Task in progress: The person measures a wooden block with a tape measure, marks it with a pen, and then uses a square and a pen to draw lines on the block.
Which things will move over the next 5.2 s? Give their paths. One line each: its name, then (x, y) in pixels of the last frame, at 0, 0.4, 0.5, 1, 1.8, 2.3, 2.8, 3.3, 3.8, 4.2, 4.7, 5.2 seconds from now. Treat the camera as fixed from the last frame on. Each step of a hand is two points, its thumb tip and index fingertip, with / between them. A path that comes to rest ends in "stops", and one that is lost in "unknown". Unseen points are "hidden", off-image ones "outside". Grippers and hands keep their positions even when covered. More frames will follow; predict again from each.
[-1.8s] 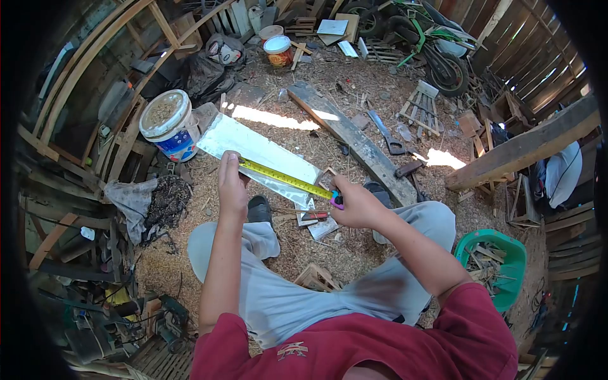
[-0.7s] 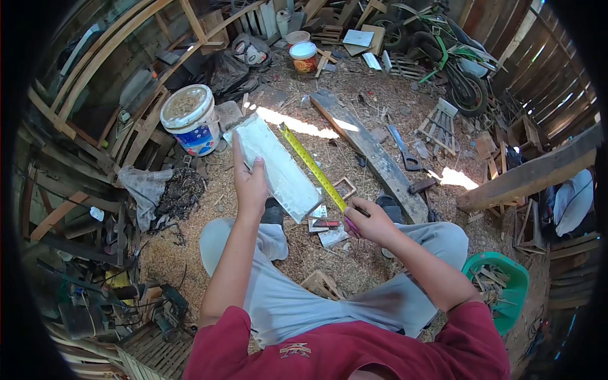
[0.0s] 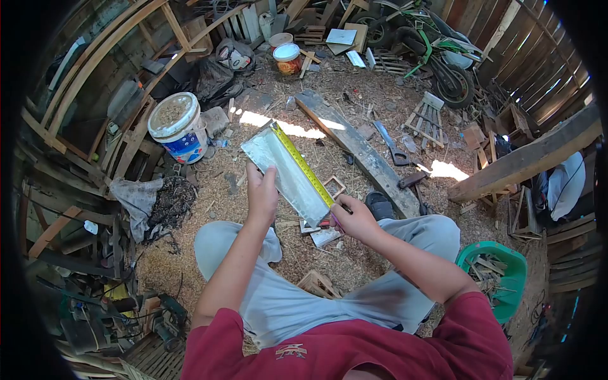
white-painted wooden block: (286, 175) (282, 177) (281, 178) (279, 189) (281, 177) (285, 180) stops
pink tape measure with yellow blade: (310, 175) (301, 177) (315, 169) (320, 167) (322, 168) (308, 180) (309, 180) (309, 181) (317, 175) (306, 182) stops
left hand: (272, 166)/(266, 154) (254, 161)/(259, 152) (249, 160)/(258, 151) (243, 160)/(256, 153) (241, 162)/(250, 154) (251, 162)/(260, 155) stops

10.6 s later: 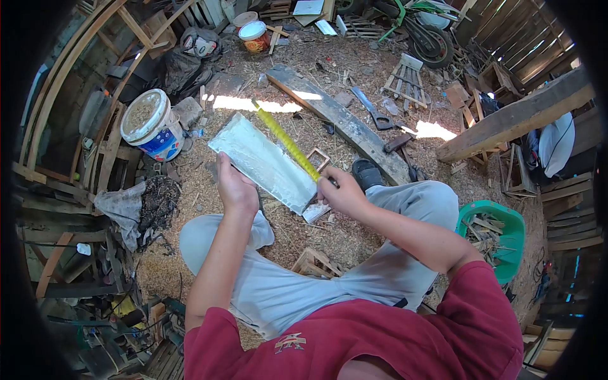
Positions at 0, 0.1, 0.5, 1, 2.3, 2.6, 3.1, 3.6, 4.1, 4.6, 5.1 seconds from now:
white-painted wooden block: hidden hidden (262, 164) (264, 166) (294, 164) stops
pink tape measure with yellow blade: (295, 152) (306, 141) (333, 188) (341, 191) stops
black pen: (333, 181) (339, 175) (341, 173) (331, 157) (329, 136) stops
right hand: (320, 182)/(322, 187) (325, 175)/(325, 181) (328, 173)/(328, 179) (330, 151)/(326, 148) (307, 127)/(315, 127) stops

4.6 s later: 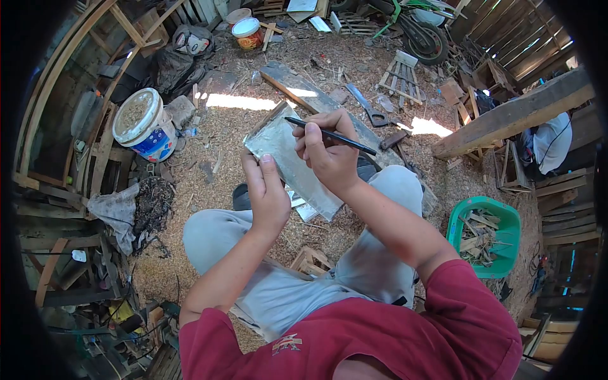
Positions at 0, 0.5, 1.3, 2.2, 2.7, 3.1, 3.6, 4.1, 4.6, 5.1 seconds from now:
white-painted wooden block: (292, 163) (292, 164) (260, 161) (219, 181) (222, 181) (212, 185) (205, 180) (209, 156) (222, 146) (241, 128)
black pen: (330, 136) (331, 136) (365, 111) (303, 193) (301, 192) (308, 218) (277, 155) (323, 108) (381, 86) (385, 91)
metal try square with red handle: (295, 200) (295, 200) hidden (291, 182) (297, 188) (303, 210) (300, 216) stops
left hand: (265, 157)/(258, 136) (265, 157)/(258, 137) (216, 152)/(219, 144) (185, 176)/(184, 174) (184, 177)/(185, 173) (172, 186)/(176, 180) (162, 195)/(165, 184) (220, 175)/(212, 156) (257, 145)/(258, 132) (275, 129)/(271, 117)

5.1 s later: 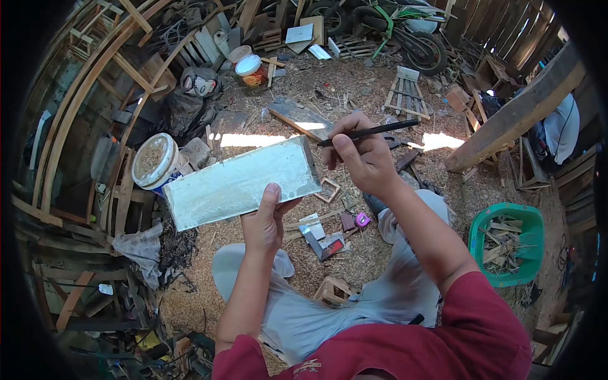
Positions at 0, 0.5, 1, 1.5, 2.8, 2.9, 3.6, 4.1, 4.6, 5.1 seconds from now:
white-painted wooden block: (242, 183) (244, 189) (242, 191) (242, 191) (244, 191) (244, 192) (245, 192) (244, 192) (242, 194) (199, 214)
black pen: (369, 132) (365, 138) (364, 138) (363, 138) (364, 138) (365, 138) (366, 139) (365, 139) (363, 138) (323, 176)
left hand: (272, 182)/(270, 168) (279, 186)/(274, 170) (279, 187)/(275, 172) (278, 189)/(274, 173) (278, 193)/(265, 176) (277, 193)/(266, 176) (279, 193)/(267, 176) (279, 193)/(269, 177) (277, 193)/(265, 178) (213, 198)/(218, 193)
right hand: (335, 139)/(334, 137) (323, 148)/(327, 139) (324, 147)/(325, 137) (321, 147)/(323, 137) (323, 146)/(324, 142) (323, 147)/(325, 141) (323, 147)/(326, 143) (323, 148)/(325, 144) (324, 146)/(326, 139) (305, 173)/(301, 176)

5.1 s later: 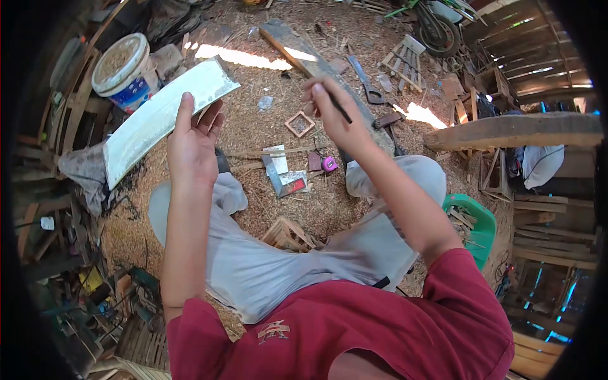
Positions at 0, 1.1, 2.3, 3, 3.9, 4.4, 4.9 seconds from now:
white-painted wooden block: (163, 116) (185, 127) (258, 84) (281, 120) (330, 69) (303, 67) (277, 67)
black pen: (334, 101) (284, 187) (359, 92) (382, 96) (406, 104) (388, 100) (371, 106)
metal try square with red handle: (279, 184) (275, 174) (351, 42) (369, 65) (373, 98) (367, 101) (353, 49)
left hand: (189, 96)/(194, 92) (186, 127)/(194, 123) (229, 83)/(266, 71) (235, 74)/(271, 72) (333, 112)/(327, 83) (259, 68)/(281, 70) (235, 71)/(266, 71)
right hand: (314, 91)/(306, 93) (284, 189)/(281, 175) (328, 80)/(347, 58) (347, 75)/(357, 73) (378, 69)/(373, 72) (377, 77)/(376, 80) (352, 104)/(363, 63)

